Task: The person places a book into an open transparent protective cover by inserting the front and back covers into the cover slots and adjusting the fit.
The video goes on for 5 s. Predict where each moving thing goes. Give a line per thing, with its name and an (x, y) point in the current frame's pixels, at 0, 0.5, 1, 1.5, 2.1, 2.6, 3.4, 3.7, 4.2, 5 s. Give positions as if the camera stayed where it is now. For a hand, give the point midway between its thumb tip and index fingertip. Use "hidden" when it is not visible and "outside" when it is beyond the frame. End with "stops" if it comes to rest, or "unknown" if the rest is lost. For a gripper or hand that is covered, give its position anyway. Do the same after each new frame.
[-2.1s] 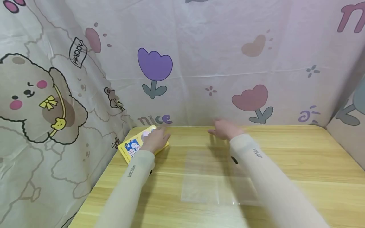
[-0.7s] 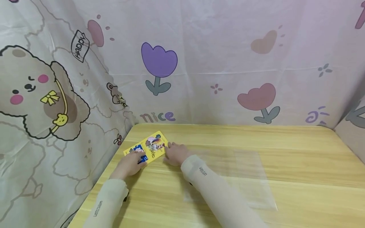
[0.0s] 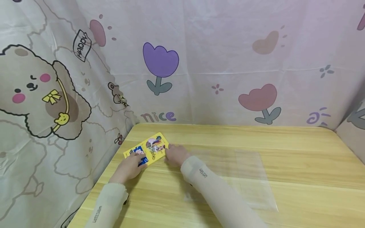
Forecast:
yellow paperback book: (147, 150) (147, 150) (147, 151) (149, 153) (151, 156) (148, 156) (146, 158) (147, 158) (147, 155) (147, 153)
left hand: (142, 162) (141, 163) (140, 163) (136, 162) (132, 161) (124, 164) (124, 166) (124, 165) (120, 152) (123, 150)
right hand: (162, 158) (163, 160) (165, 163) (163, 167) (153, 171) (160, 159) (161, 163) (161, 163) (162, 162) (164, 160)

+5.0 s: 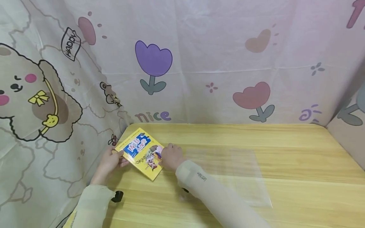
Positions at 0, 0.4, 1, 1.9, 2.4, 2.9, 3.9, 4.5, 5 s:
yellow paperback book: (142, 154) (142, 151) (142, 149) (150, 147) (160, 148) (176, 149) (208, 156) (222, 161) (234, 164)
left hand: (116, 151) (117, 148) (116, 143) (122, 138) (132, 137) (148, 134) (183, 139) (197, 143) (209, 147)
right hand: (159, 160) (158, 155) (157, 149) (167, 150) (176, 153) (192, 156) (225, 168) (238, 174) (250, 180)

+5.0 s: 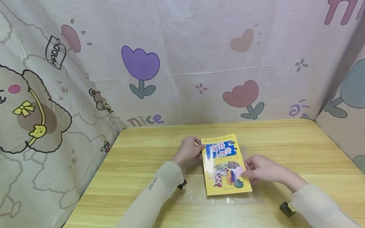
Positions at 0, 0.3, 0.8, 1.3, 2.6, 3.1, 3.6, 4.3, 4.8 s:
yellow paperback book: (225, 163) (231, 165) (235, 170) (236, 172) (236, 173) (235, 172) stops
left hand: (201, 147) (206, 149) (210, 154) (210, 156) (211, 158) (211, 157) (199, 153) (187, 175) (188, 177)
right hand: (241, 178) (245, 179) (251, 183) (253, 185) (255, 185) (254, 184) (249, 171) (246, 164) (246, 163)

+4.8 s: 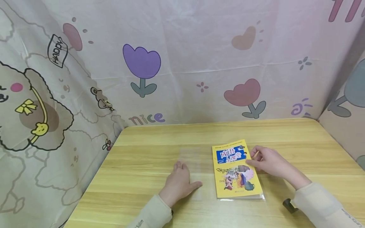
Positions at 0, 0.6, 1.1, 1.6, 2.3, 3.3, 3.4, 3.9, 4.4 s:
left hand: (189, 176) (188, 175) (194, 172) (191, 171) (193, 168) (198, 168) (197, 169) (195, 166) (194, 166)
right hand: (247, 162) (246, 161) (246, 160) (245, 158) (240, 153) (223, 145) (221, 145) (212, 153) (208, 155)

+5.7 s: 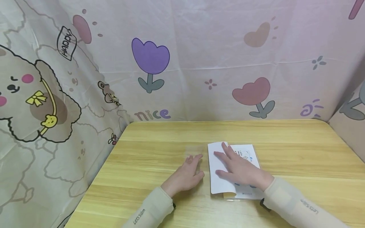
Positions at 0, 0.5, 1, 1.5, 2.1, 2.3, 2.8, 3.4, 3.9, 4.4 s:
yellow paperback book: (235, 170) (234, 171) (232, 171) (229, 170) (227, 170) (227, 171) (225, 170) (223, 170) stops
left hand: (200, 165) (200, 165) (199, 168) (198, 171) stops
right hand: (213, 163) (211, 166) (207, 165) (207, 160) (213, 160) (216, 164) (215, 166) (212, 168) (210, 170) (208, 171)

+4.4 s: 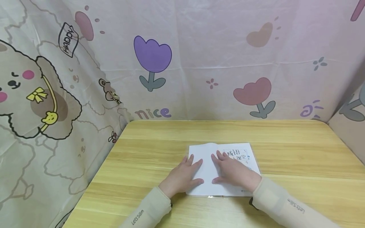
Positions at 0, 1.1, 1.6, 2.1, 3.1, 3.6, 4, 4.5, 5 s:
right hand: (209, 170) (214, 173) (231, 157) (242, 153) (240, 153) stops

